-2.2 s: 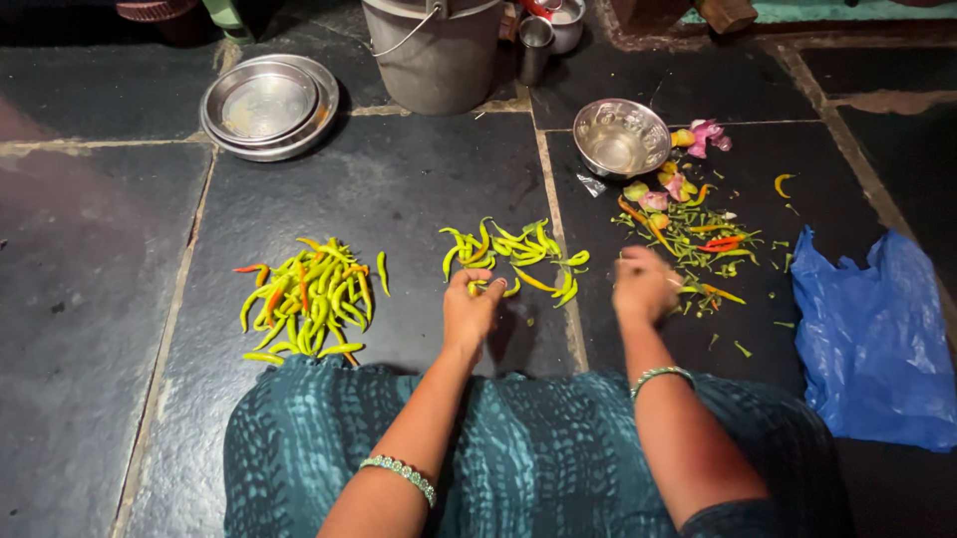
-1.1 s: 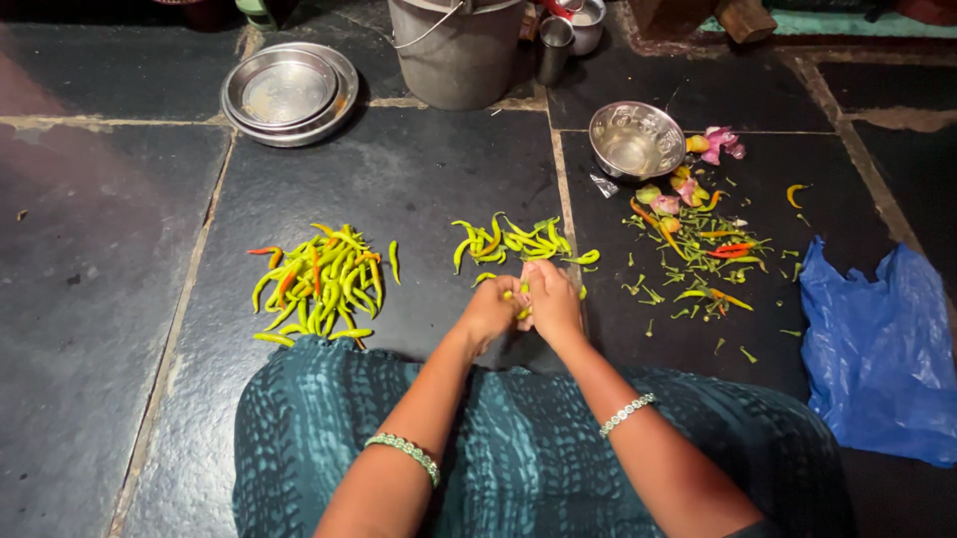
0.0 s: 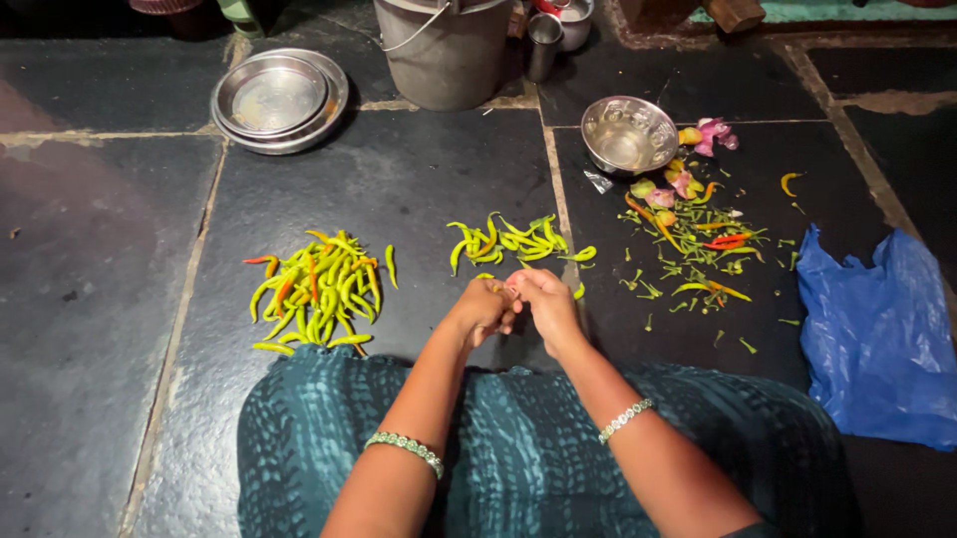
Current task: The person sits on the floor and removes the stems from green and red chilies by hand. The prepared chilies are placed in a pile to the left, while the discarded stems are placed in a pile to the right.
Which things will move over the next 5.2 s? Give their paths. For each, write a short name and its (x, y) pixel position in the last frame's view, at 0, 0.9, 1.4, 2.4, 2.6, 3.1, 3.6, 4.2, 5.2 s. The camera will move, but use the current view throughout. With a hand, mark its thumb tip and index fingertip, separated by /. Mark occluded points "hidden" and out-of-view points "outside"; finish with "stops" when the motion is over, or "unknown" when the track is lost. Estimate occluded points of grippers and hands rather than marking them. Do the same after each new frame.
bunch of green chilies: (505, 302) (485, 308) (527, 320) (345, 227) (296, 281) hidden hidden hidden hidden
bunch of green chilies: hidden hidden hidden hidden hidden hidden (515, 303) hidden (493, 285)
left hand: (517, 288)/(516, 304) (505, 295)/(496, 286) (541, 315)/(538, 325) (352, 234)/(353, 228) (299, 277)/(294, 271) (338, 262)/(325, 265) (518, 316)/(503, 293) (495, 313)/(492, 308) (505, 291)/(508, 279)
right hand: (518, 280)/(510, 285) (576, 316)/(572, 301) (544, 303)/(547, 309) (599, 279)/(617, 259) (591, 281)/(607, 260) (554, 297)/(546, 275) (521, 290)/(517, 286) (519, 287)/(528, 289) (529, 276)/(527, 273)

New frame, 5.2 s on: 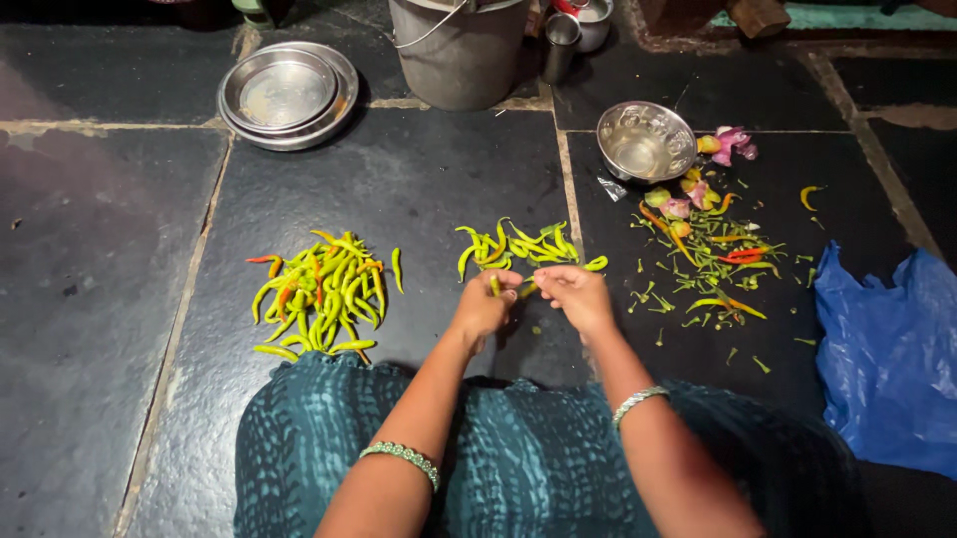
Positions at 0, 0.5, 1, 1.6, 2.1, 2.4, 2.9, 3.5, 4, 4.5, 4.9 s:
bunch of green chilies: (502, 287) (521, 296) (546, 305) (377, 230) (468, 224) (541, 275) (526, 265) (468, 240) (500, 255) (534, 272) (497, 248)
left hand: (515, 293)/(518, 281) (527, 300)/(521, 291) (537, 305)/(542, 298) (386, 211)/(382, 211) (484, 215)/(485, 209) (557, 283)/(547, 288) (534, 270)/(532, 265) (483, 229)/(487, 226) (554, 283)/(560, 273) (554, 266)/(552, 265) (523, 246)/(515, 233)
right hand: (540, 279)/(538, 276) (540, 270)/(532, 282) (558, 277)/(555, 288) (535, 241)/(533, 226) (539, 261)/(542, 253) (560, 269)/(555, 270) (597, 262)/(594, 261) (524, 272)/(539, 264) (571, 277)/(571, 285) (597, 266)/(586, 274) (575, 289)/(575, 283)

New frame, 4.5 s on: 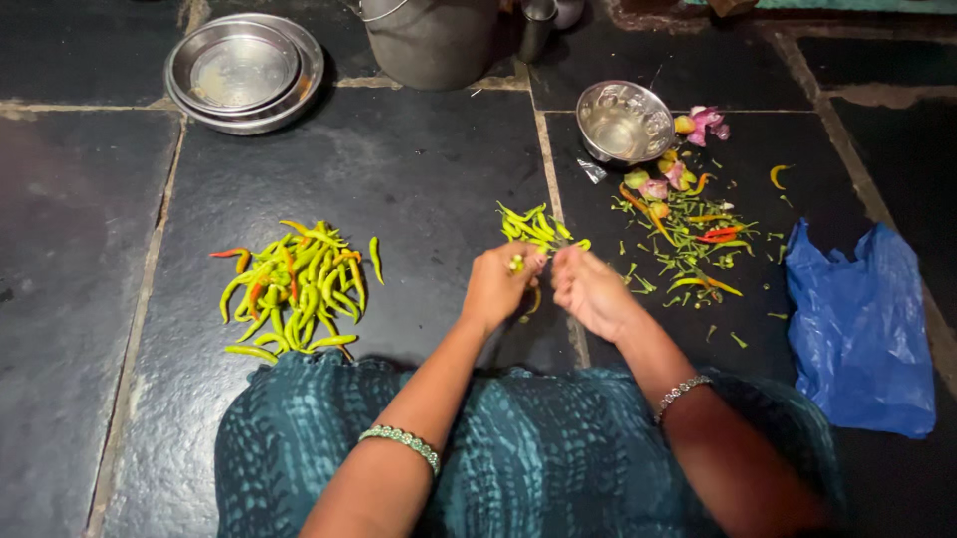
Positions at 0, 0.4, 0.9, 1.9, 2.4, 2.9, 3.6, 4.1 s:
bunch of green chilies: (517, 263) (479, 239) (483, 240) (493, 241) (508, 253) (501, 246) (517, 253) (481, 237)
left hand: (538, 256)/(536, 255) (506, 237)/(496, 224) (519, 279)/(526, 270) (518, 236)/(514, 237) (532, 247)/(532, 252) (527, 244)/(527, 246) (526, 252)/(517, 247) (508, 227)/(502, 233)
right hand: (579, 254)/(567, 263) (557, 278)/(557, 272) (527, 288)/(535, 284) (671, 226)/(662, 223) (542, 240)/(530, 236) (643, 193)/(635, 191) (538, 237)/(530, 242) (683, 245)/(657, 245)

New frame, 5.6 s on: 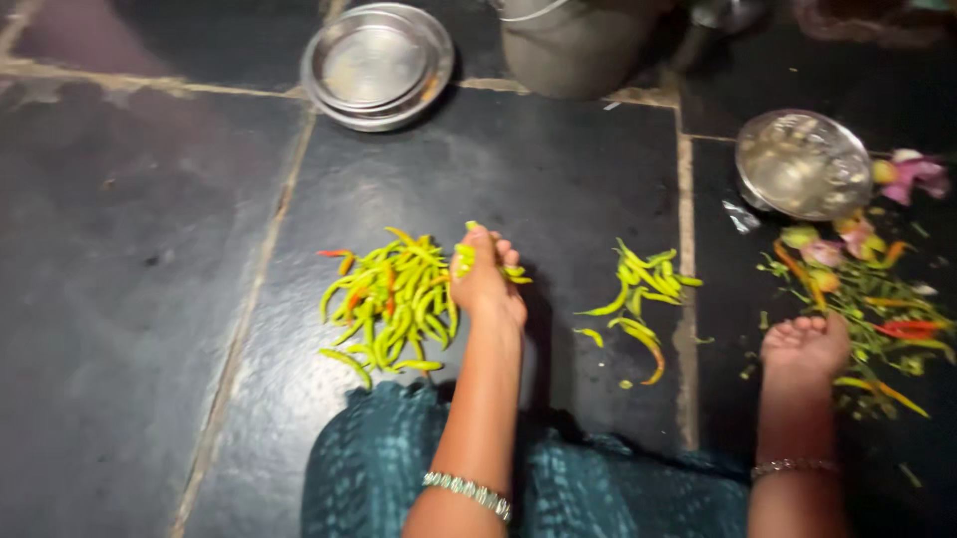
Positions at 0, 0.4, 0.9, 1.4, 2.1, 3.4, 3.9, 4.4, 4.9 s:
bunch of green chilies: (471, 257) (349, 237) hidden hidden hidden hidden hidden hidden hidden
bunch of green chilies: hidden hidden hidden (638, 339) (601, 316) (642, 317) (659, 339) (564, 268) (563, 271)
curved green-orange chili: (652, 348) (652, 348) (635, 362) (618, 375) hidden hidden hidden hidden hidden
left hand: (483, 234)/(485, 233) (358, 243)/(347, 231) (397, 261)/(340, 239) (651, 351)/(645, 361) (600, 319)/(609, 302) (628, 316)/(635, 303) (649, 326)/(660, 317) (586, 261)/(571, 263) (583, 263)/(594, 263)
right hand: (836, 306)/(820, 324) (777, 305)/(790, 294) (633, 332)/(641, 323) (660, 330)/(643, 320) (667, 332)/(682, 319) (731, 278)/(698, 290) (678, 302)/(667, 309) (793, 312)/(833, 314) (646, 263)/(642, 249)

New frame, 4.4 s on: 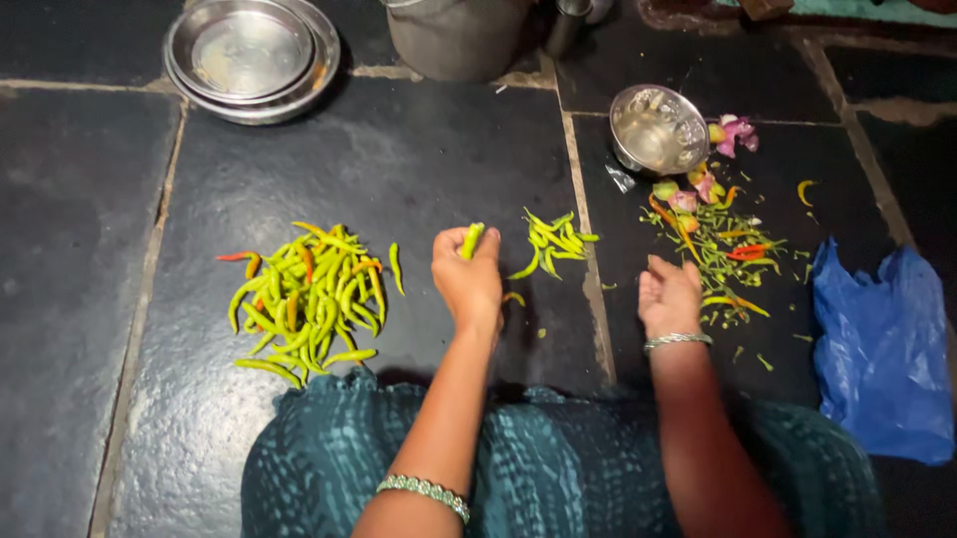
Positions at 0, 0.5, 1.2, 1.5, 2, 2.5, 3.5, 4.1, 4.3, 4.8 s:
bunch of green chilies: (471, 242) (470, 246) (538, 276) (550, 293) (519, 262) (530, 270) (417, 251) (311, 264) hidden hidden
left hand: (490, 233)/(477, 237) (487, 236)/(497, 235) (548, 285)/(550, 285) (533, 304)/(552, 283) (517, 271)/(503, 226) (521, 271)/(529, 252) (432, 244)/(430, 239) (328, 246)/(320, 249) (396, 239)/(341, 220) (545, 288)/(545, 294)
right hand: (657, 262)/(685, 260) (540, 235)/(536, 222) (563, 258)/(555, 262) (566, 265)/(560, 272) (617, 273)/(617, 263) (568, 284)/(569, 274) (596, 271)/(607, 251) (571, 293)/(580, 281) (572, 285)/(578, 282) (571, 274)/(564, 274)

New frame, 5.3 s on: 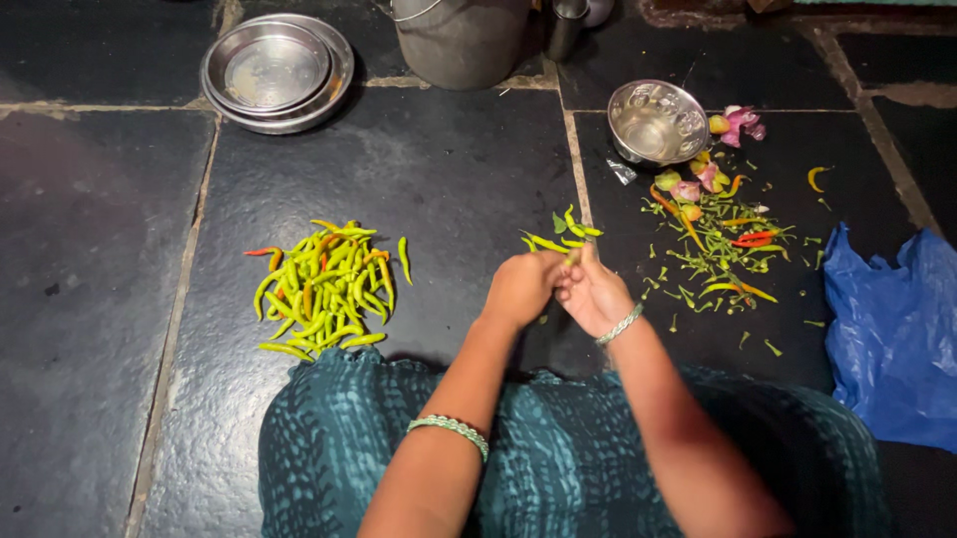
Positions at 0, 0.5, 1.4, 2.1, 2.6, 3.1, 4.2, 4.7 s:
bunch of green chilies: (567, 262) (555, 270) (531, 247) (474, 216) (481, 266) (498, 269) (431, 235) (532, 271)
curved green chili: hidden hidden hidden (526, 259) (526, 259) (526, 259) (526, 259) (559, 265)
left hand: (561, 271)/(563, 271) (551, 276)/(548, 278) (536, 247)/(522, 229) (492, 213)/(487, 212) (492, 267)/(493, 243) (517, 270)/(518, 277) (450, 227)/(447, 215) (553, 266)/(552, 265)
right hand: (588, 246)/(571, 255) (582, 254)/(580, 260) (540, 232)/(541, 228) (629, 234)/(651, 220) (490, 324)/(488, 317) (531, 277)/(525, 276) (654, 238)/(653, 231) (570, 254)/(553, 251)

